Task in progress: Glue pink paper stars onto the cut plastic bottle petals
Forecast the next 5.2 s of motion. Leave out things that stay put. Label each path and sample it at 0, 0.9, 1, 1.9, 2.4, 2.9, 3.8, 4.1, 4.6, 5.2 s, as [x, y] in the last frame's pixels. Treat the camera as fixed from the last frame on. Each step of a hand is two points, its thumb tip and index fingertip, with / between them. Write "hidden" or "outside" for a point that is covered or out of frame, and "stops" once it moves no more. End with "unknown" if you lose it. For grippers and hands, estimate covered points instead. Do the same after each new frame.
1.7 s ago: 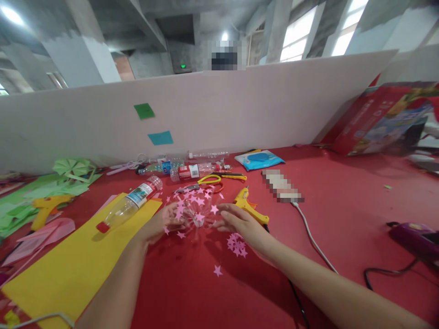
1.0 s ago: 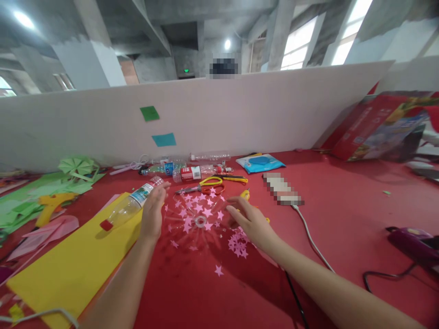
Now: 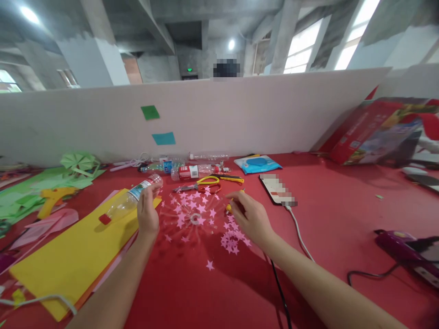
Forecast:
cut clear plastic bottle flower with pink stars: [194, 217] [194, 217] [194, 217] [194, 217] [194, 217] [194, 217] [194, 202] stops
yellow hot glue gun with black cord: [237, 203] [237, 203] [237, 203] [237, 203] [237, 203] [237, 203] [237, 203] [237, 203] [237, 203] [252, 194]
left hand: [147, 190]/[159, 186] [165, 189]/[164, 192] [163, 188]/[163, 191] [153, 191]/[157, 196] [182, 204]/[182, 198] [196, 211]/[194, 220] [176, 181]/[180, 183] [172, 181]/[175, 182] [164, 183]/[162, 185] [197, 214]/[198, 221]
right hand: [233, 203]/[227, 200] [235, 219]/[232, 222] [232, 224]/[231, 226] [228, 223]/[230, 230] [235, 204]/[233, 208] [221, 223]/[218, 222] [203, 188]/[206, 180] [206, 188]/[211, 179] [231, 191]/[233, 185] [251, 203]/[247, 200]

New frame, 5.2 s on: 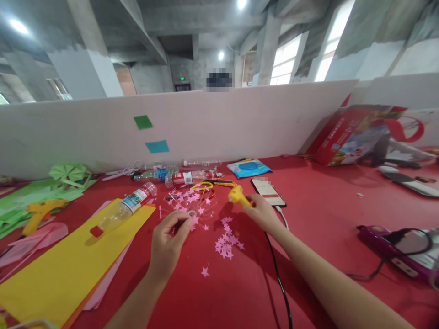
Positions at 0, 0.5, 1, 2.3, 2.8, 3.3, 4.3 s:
yellow hot glue gun with black cord: [241, 198] [232, 227] [223, 238] [232, 229] [230, 233] stops
left hand: [190, 220]/[191, 228] [210, 241]/[214, 250] [215, 240]/[216, 253] [192, 220]/[193, 227] [192, 221]/[194, 228] [192, 220]/[194, 228] [192, 229]/[197, 232]
right hand: [244, 207]/[240, 204] [223, 241]/[224, 241] [222, 245]/[234, 252] [224, 247]/[223, 237] [225, 249]/[220, 231] unknown

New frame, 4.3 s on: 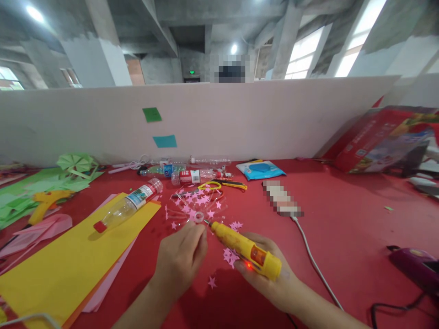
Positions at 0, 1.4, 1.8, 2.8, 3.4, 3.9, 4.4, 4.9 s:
yellow hot glue gun with black cord: [247, 251] [244, 216] stops
pink paper star: [205, 224] [228, 250] [225, 244] [217, 239] [216, 240] [216, 232] stops
left hand: [201, 235]/[206, 239] [226, 251]/[223, 262] [208, 233]/[208, 232] [208, 237]/[214, 234] [208, 235]/[215, 237] [207, 234]/[212, 235] [205, 227]/[207, 232] [201, 222]/[204, 227]
right hand: [235, 256]/[240, 264] [237, 247]/[232, 254] [234, 244]/[230, 252] [224, 240]/[221, 244] [224, 240]/[219, 241] [223, 238]/[217, 235] [224, 240]/[217, 235] [226, 241]/[216, 238]

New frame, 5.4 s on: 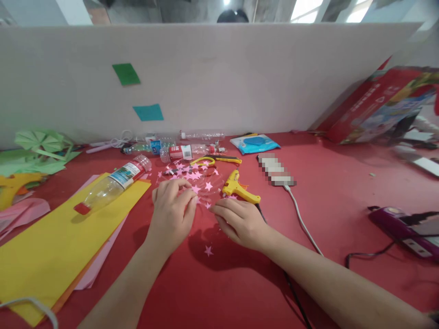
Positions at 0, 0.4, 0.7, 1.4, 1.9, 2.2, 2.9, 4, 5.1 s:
yellow hot glue gun with black cord: [238, 189] [238, 189] [238, 189] [238, 189] [238, 189] [238, 189] [238, 189] [236, 186] [244, 216]
pink paper star: [209, 250] [209, 250] [209, 250] [209, 250] [209, 250] [209, 250] hidden hidden [191, 195]
left hand: [194, 197]/[197, 201] [196, 200]/[199, 204] [193, 197]/[196, 201] [194, 201]/[198, 203] [184, 194]/[189, 198] [175, 187]/[177, 192] [201, 212]/[204, 221] [199, 210]/[203, 221] [185, 198]/[188, 201]
right hand: [220, 215]/[208, 212] [218, 214]/[208, 210] [216, 213]/[206, 210] [205, 205]/[201, 200] [211, 207]/[205, 206] [208, 253]/[212, 248] [213, 237]/[214, 241] [236, 191]/[241, 190] [230, 226]/[235, 230]

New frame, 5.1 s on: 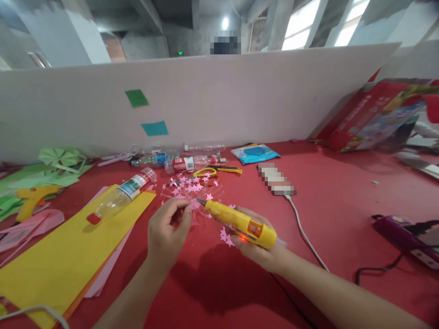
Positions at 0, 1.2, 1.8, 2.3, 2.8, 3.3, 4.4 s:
yellow hot glue gun with black cord: [242, 225] [239, 229] [239, 229] [240, 224] [237, 197] stops
pink paper star: [194, 205] [195, 204] [195, 205] [197, 205] [203, 213] [212, 223] [213, 224]
left hand: [188, 208]/[191, 211] [189, 208]/[192, 213] [189, 208]/[192, 213] [191, 213]/[198, 214] [198, 214]/[200, 224] [210, 222]/[209, 229] [202, 218]/[205, 212]
right hand: [230, 235]/[234, 239] [228, 237]/[241, 242] [228, 238]/[240, 243] [230, 233]/[238, 236] [245, 206]/[241, 201] [232, 212]/[226, 209] [221, 220]/[219, 227]

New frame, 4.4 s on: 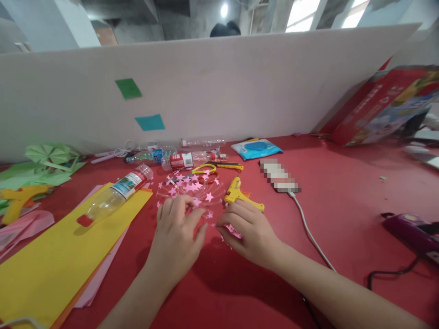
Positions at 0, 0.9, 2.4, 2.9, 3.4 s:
pink paper star: [213, 225] [208, 222] [208, 219] [207, 220] [207, 216]
left hand: [200, 219]/[204, 212] [199, 222]/[206, 218] [199, 220]/[204, 225] [199, 220]/[205, 224] [200, 218]/[204, 216]
right hand: [221, 222]/[219, 230] [215, 222]/[213, 227] [212, 221]/[208, 224] stops

